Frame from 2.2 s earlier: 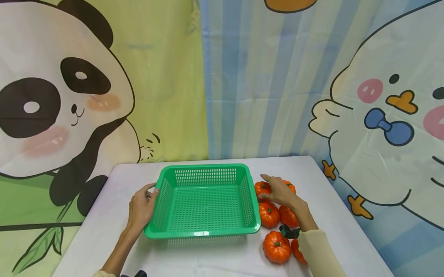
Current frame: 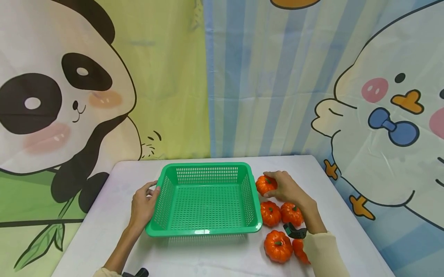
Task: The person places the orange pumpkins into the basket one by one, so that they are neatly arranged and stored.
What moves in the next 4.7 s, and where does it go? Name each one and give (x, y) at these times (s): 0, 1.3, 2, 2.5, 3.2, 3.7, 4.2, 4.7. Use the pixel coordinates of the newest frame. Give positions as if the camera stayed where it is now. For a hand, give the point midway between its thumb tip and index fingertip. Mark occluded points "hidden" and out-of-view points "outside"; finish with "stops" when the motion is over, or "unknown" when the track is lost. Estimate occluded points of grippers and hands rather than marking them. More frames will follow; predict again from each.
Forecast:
small orange pumpkin: (266, 185) (265, 183) (252, 186) (243, 191) (233, 197) (222, 202) (216, 205) (209, 206)
right hand: (262, 186) (260, 183) (248, 187) (238, 192) (226, 198) (216, 205) (209, 207) (202, 209)

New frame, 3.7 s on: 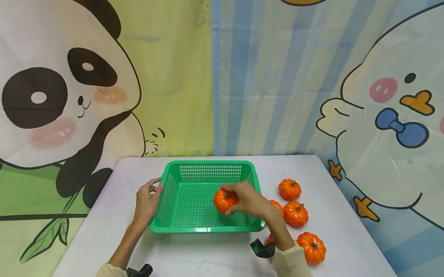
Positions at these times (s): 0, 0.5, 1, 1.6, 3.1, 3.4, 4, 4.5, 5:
small orange pumpkin: (226, 201) (220, 203) (212, 205) (204, 208) (186, 213) (184, 213) (180, 215) stops
right hand: (220, 203) (213, 205) (205, 207) (197, 210) (179, 215) (177, 215) (175, 216) (174, 217) (172, 220)

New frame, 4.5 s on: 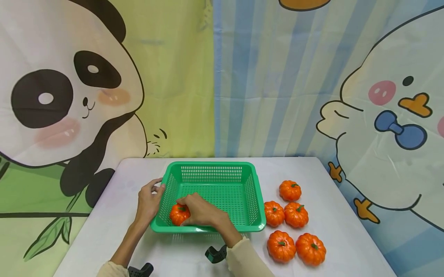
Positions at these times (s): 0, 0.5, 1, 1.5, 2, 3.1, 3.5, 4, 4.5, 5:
right hand: (175, 216) (173, 220) (174, 220) (173, 218) (173, 218) (186, 209) (192, 206) (202, 201) (212, 196) (219, 191)

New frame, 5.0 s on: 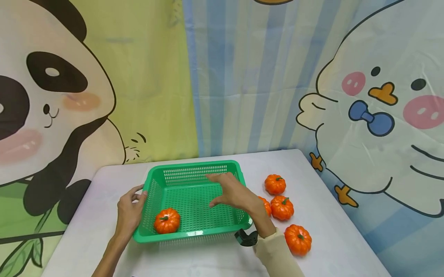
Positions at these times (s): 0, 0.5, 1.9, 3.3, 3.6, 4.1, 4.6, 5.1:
right hand: (205, 193) (215, 188) (251, 178) (268, 178) (270, 179) (273, 182) stops

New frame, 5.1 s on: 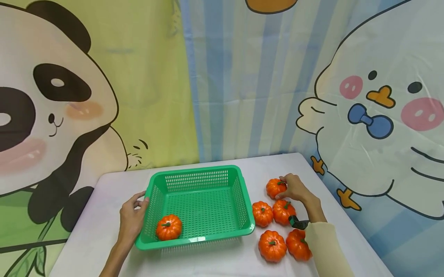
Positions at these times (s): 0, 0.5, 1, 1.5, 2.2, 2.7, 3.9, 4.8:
small orange pumpkin: (277, 189) (277, 189) (276, 186) (274, 182) (269, 179) (265, 179) (249, 178) (233, 183)
right hand: (276, 189) (276, 189) (275, 185) (273, 182) (268, 180) (264, 179) (248, 178) (231, 185)

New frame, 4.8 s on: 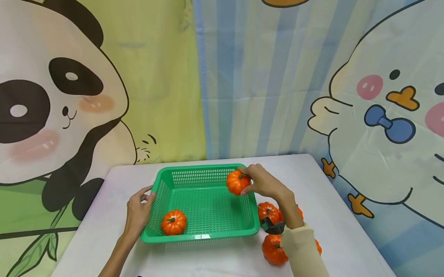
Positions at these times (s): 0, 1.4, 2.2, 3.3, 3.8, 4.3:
small orange pumpkin: (238, 182) (218, 188) (201, 189) (185, 189) (181, 191) (180, 194)
right hand: (237, 184) (215, 193) (199, 190) (183, 194) (178, 195) (178, 200)

